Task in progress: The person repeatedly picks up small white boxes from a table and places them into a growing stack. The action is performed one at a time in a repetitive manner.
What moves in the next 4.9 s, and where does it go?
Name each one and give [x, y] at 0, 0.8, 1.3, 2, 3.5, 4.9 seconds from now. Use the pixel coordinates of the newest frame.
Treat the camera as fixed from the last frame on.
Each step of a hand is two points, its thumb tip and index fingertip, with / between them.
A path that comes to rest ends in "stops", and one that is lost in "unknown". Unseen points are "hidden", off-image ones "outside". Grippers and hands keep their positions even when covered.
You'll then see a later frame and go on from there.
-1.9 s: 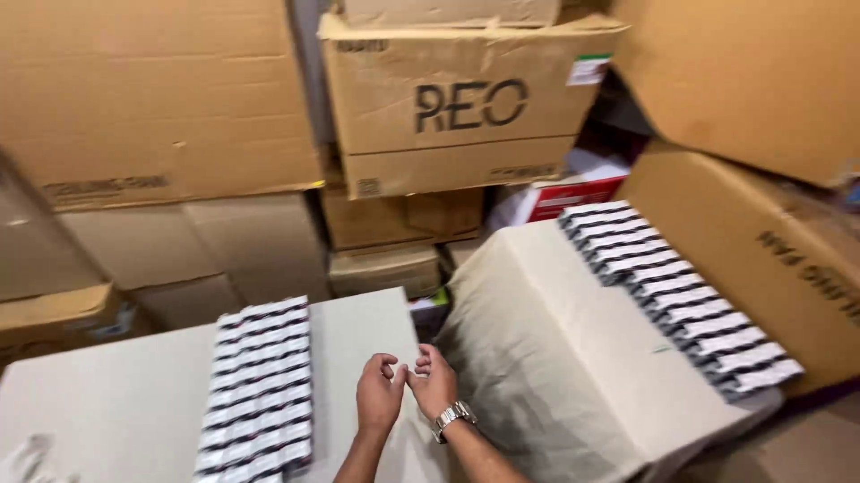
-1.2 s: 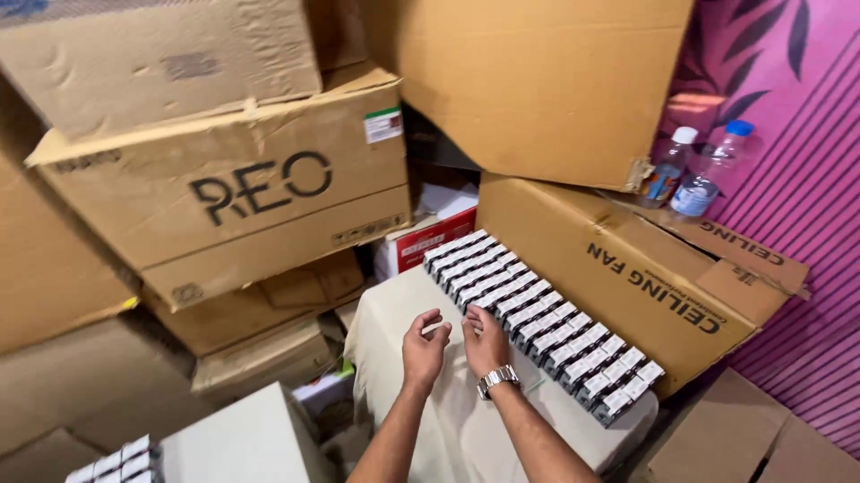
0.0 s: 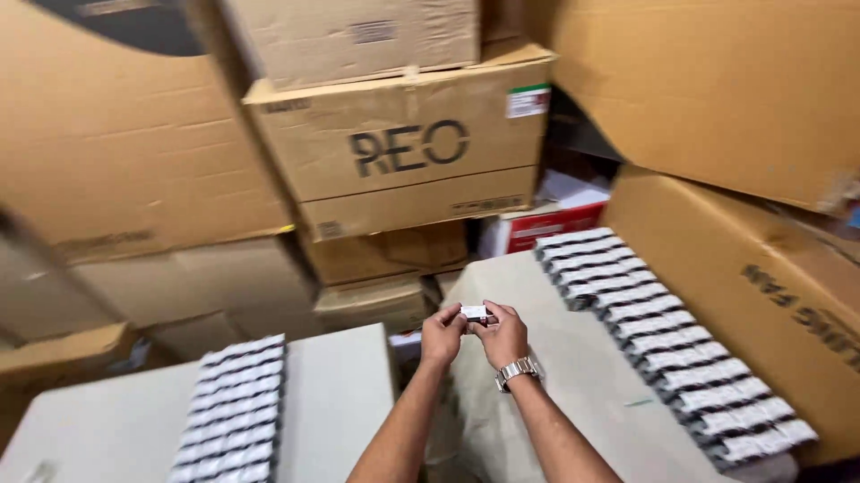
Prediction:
small white box: [473, 313] outside outside outside stops
small white box: [582, 290] [582, 290] [582, 290] [582, 290] [560, 295] outside
left hand: [465, 315]/[460, 304] outside outside [270, 426]/[270, 412] [557, 300]/[549, 298] outside
right hand: [470, 326]/[485, 302] outside outside [292, 426]/[302, 404] [558, 305]/[574, 289] outside

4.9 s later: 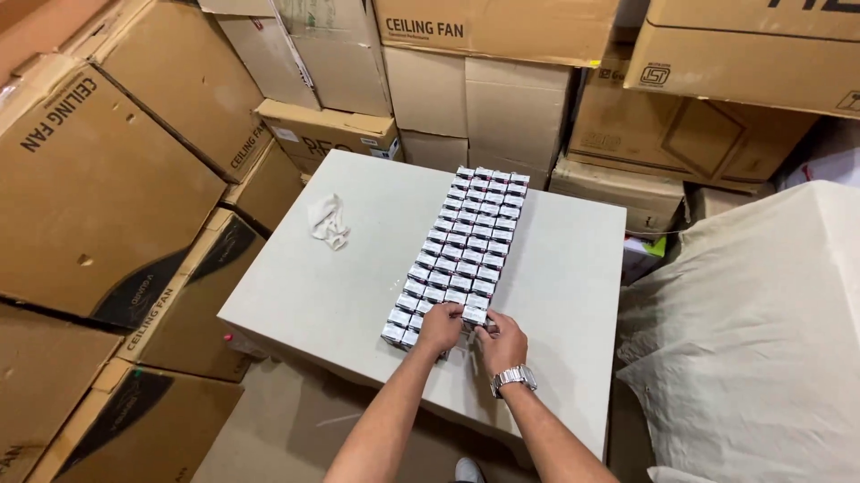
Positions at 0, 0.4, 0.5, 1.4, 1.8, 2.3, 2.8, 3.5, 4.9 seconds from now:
small white box: outside outside outside outside outside outside outside [482, 307] hidden
left hand: [463, 319]/[467, 311] [463, 326]/[466, 320] [463, 327]/[468, 323] outside outside outside [857, 216]/[848, 213] [471, 312]/[469, 300] [713, 250]/[711, 232]
right hand: [477, 331]/[488, 309] [475, 337]/[486, 312] [475, 339]/[486, 315] outside outside outside [857, 231]/outside [480, 324]/[493, 301] [707, 251]/[745, 246]

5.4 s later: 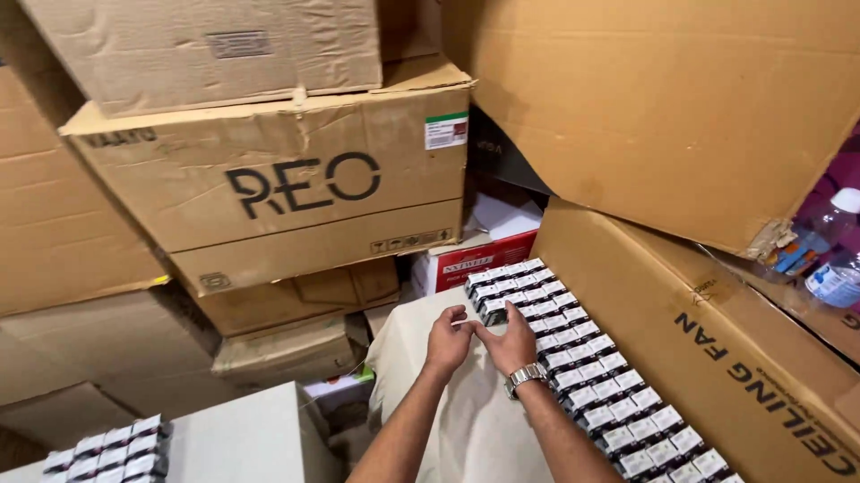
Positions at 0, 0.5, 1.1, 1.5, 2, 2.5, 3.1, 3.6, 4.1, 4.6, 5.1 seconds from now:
small white box: [494, 306] [494, 305] [429, 336] outside outside outside hidden hidden hidden hidden hidden
small white box: [486, 291] [486, 291] [486, 291] [486, 291] [486, 291] [486, 291] [486, 291] [486, 291] [484, 288] [453, 301] [274, 364]
left hand: [473, 324]/[463, 308] [484, 313]/[480, 306] [421, 340]/[415, 330] outside/[248, 479] outside outside outside [417, 370]/[409, 354] [473, 297]/[468, 290] [441, 306]/[440, 302] [263, 372]/[262, 363]
right hand: [472, 323]/[506, 302] [487, 330]/[507, 301] [430, 351]/[441, 330] outside/[271, 474] outside outside outside [424, 362]/[434, 346] [481, 307]/[496, 288] [453, 314]/[466, 292] [266, 386]/[279, 358]

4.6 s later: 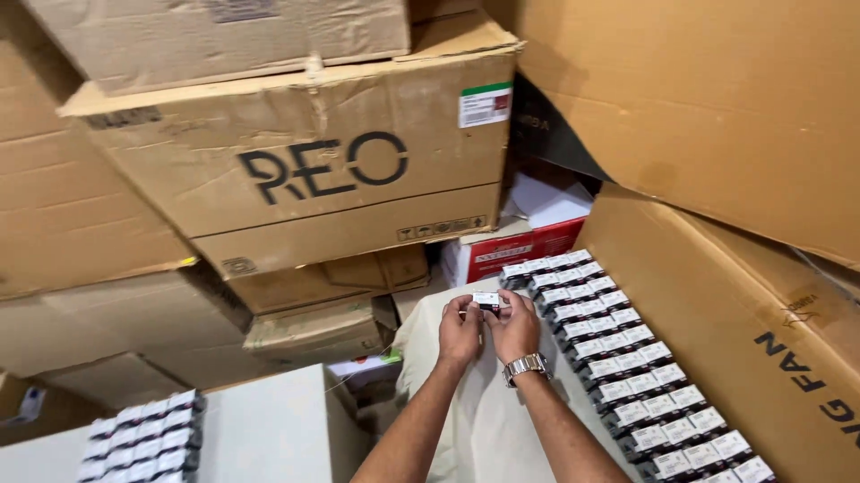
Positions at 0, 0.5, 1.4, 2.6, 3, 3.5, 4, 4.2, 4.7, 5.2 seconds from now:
small white box: [485, 299] [296, 360] [198, 394] stops
small white box: [513, 271] [513, 271] [513, 271] [513, 271] [513, 271] [512, 271] [471, 280] [394, 295] [197, 396] [193, 410]
left hand: [472, 305]/[471, 299] [284, 368]/[284, 357] [167, 419]/[182, 391] [344, 357]/[341, 325] [482, 291]/[476, 273] [512, 283]/[506, 263] [463, 292]/[461, 272] [386, 309]/[383, 285] [159, 422]/[174, 385] [157, 418]/[185, 394]
right hand: [485, 315]/[500, 291] [286, 385]/[300, 355] [193, 409]/[204, 386] [348, 351]/[361, 320] [493, 291]/[512, 269] [520, 295]/[525, 265] [472, 291]/[476, 264] [392, 309]/[395, 281] [190, 412]/[193, 381] [192, 425]/[192, 402]

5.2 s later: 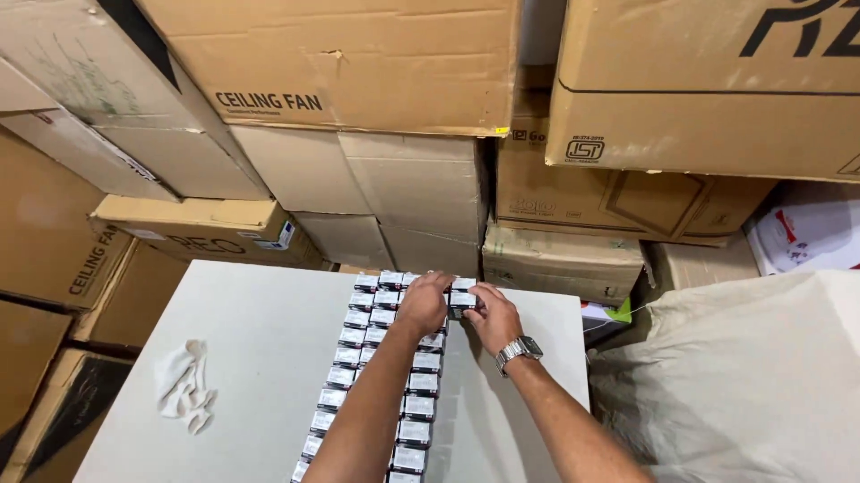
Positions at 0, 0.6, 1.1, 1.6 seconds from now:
left hand: [434, 295]/[455, 280] [436, 305]/[453, 286] [574, 322]/[570, 283] outside
right hand: [466, 314]/[469, 291] [460, 321]/[471, 283] [595, 314]/[614, 282] outside

